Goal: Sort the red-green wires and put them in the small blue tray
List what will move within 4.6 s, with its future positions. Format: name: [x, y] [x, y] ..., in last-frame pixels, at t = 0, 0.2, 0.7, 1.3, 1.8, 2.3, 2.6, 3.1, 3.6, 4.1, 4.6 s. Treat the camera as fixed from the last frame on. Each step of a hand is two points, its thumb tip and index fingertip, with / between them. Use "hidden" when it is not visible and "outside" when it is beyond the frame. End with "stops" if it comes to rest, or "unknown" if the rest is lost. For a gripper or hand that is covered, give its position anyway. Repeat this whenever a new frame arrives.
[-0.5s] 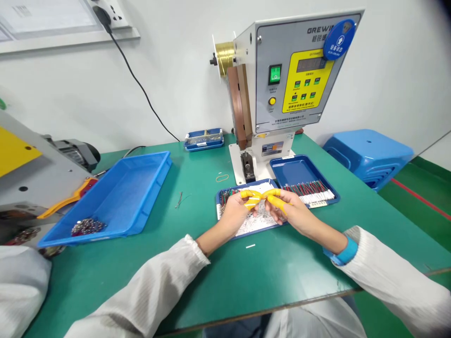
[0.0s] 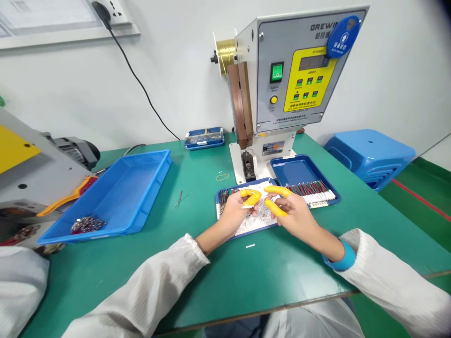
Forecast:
thin wire with white sleeves: [256, 202] [256, 204] [259, 200] [263, 200] [263, 193] [268, 191] [268, 189] [271, 190] [271, 190] [266, 196] [271, 191]
right hand: [268, 205]/[263, 194] [270, 204]/[264, 199] [262, 208]/[259, 203] [264, 207]/[266, 202] [265, 204]/[268, 197] [264, 206]/[267, 198] [273, 192]/[271, 190] [273, 193]/[275, 187] [274, 191]/[276, 187] [267, 201]/[269, 197] [275, 189]/[274, 186]

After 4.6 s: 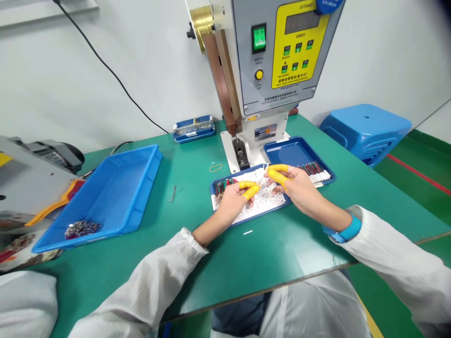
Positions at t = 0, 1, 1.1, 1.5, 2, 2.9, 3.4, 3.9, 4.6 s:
left hand: [262, 189]/[258, 190] [262, 190]/[258, 192] [263, 190]/[258, 192] [259, 188]/[258, 196] [261, 191]/[259, 197] [256, 187]/[254, 192] [259, 188]/[255, 192] [263, 190]/[261, 196] [269, 192]/[265, 197]
right hand: [266, 176]/[266, 173] [264, 183]/[265, 165] [265, 181]/[266, 166] [264, 184]/[267, 167] [264, 185]/[265, 168] [261, 189]/[263, 174] [263, 184]/[265, 172] [262, 187]/[267, 175] [264, 184]/[267, 170]

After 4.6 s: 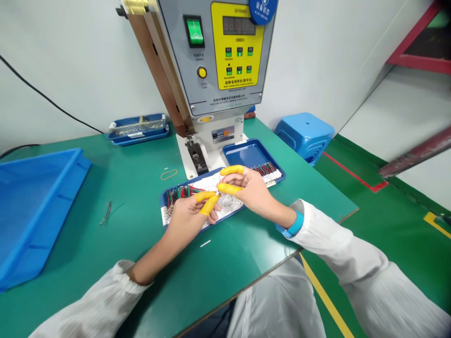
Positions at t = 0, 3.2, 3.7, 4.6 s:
right hand: [216, 193]/[222, 177] [282, 165]/[265, 161] [265, 166]/[254, 157] [278, 160]/[264, 160]

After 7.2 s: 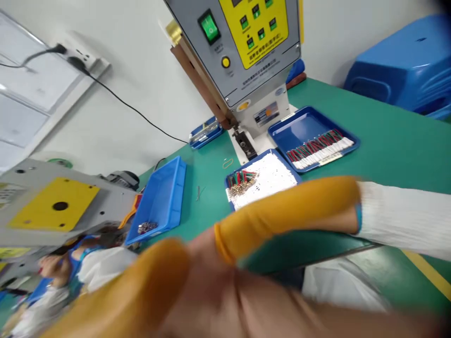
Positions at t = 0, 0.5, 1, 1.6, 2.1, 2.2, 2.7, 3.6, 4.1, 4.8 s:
thin red-green wire: hidden hidden hidden hidden [246, 175] [250, 176] [257, 174] [267, 182] [254, 180] [261, 188]

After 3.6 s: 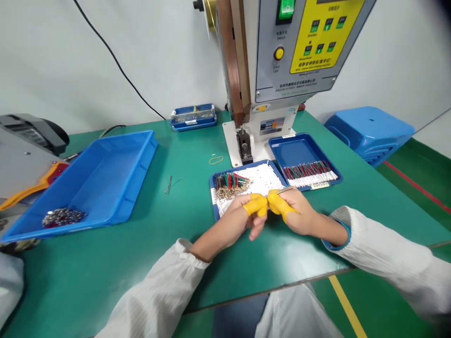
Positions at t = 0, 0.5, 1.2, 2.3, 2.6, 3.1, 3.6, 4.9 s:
thin red-green wire: [276, 193] [262, 188] [268, 198] [234, 183] [210, 163] [187, 159] [210, 164] [207, 170]
left hand: [270, 201]/[262, 219] [255, 194]/[248, 210] [273, 209]/[265, 219] [239, 190]/[232, 206] [216, 174]/[221, 179] [196, 173]/[198, 170] [211, 175]/[216, 178] [214, 176]/[217, 176]
right hand: [270, 203]/[285, 215] [294, 163]/[300, 179] [263, 200]/[264, 220] [302, 163]/[305, 184] [273, 181]/[262, 173] [275, 165]/[263, 166] [267, 180]/[255, 176] unknown

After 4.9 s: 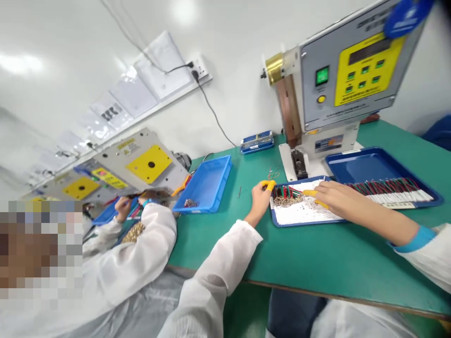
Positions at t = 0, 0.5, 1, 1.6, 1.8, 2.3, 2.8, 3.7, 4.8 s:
thin red-green wire: [269, 178] [266, 174] [299, 187] [314, 187] [313, 183] stops
left hand: [274, 183]/[276, 184] [268, 181]/[271, 187] [300, 195]/[298, 206] [317, 196]/[315, 206] [310, 191]/[311, 202] [304, 186]/[307, 196] [307, 189]/[307, 199] [310, 190]/[312, 199] [309, 190]/[311, 200]

